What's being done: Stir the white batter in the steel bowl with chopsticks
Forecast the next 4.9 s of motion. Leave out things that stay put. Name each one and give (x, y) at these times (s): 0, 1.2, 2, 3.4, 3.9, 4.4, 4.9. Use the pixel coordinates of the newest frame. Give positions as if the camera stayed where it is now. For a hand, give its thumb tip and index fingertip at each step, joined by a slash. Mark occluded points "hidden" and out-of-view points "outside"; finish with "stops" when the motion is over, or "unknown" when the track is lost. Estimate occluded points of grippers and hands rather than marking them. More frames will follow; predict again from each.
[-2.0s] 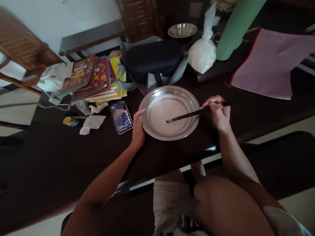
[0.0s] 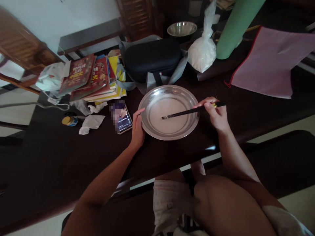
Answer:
pair of black chopsticks: (194, 111) (195, 109) (198, 109) (196, 109) (201, 110) (194, 113) (197, 107)
right hand: (207, 101)/(202, 106) (208, 101)/(201, 103) (211, 100)/(204, 107) (208, 101)/(201, 108) (214, 100)/(206, 108) (205, 103)/(200, 109) (209, 101)/(203, 107)

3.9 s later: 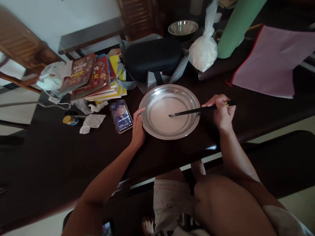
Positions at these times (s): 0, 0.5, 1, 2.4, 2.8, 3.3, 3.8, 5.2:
pair of black chopsticks: (202, 109) (194, 112) (198, 107) (194, 111) (195, 109) (200, 110) (194, 112) (195, 112)
right hand: (214, 99)/(207, 107) (206, 103)/(200, 109) (210, 101)/(203, 107) (206, 102)/(201, 108) (207, 102)/(201, 108) (212, 100)/(205, 108) (205, 103)/(199, 109) (206, 103)/(199, 109)

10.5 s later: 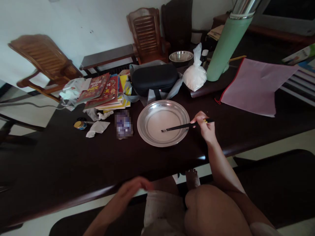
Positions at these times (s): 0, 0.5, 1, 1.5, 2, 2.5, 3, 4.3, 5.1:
left hand: (136, 171)/(142, 170) (140, 125)/(144, 123) (143, 125)/(142, 122) (141, 125)/(145, 124) stops

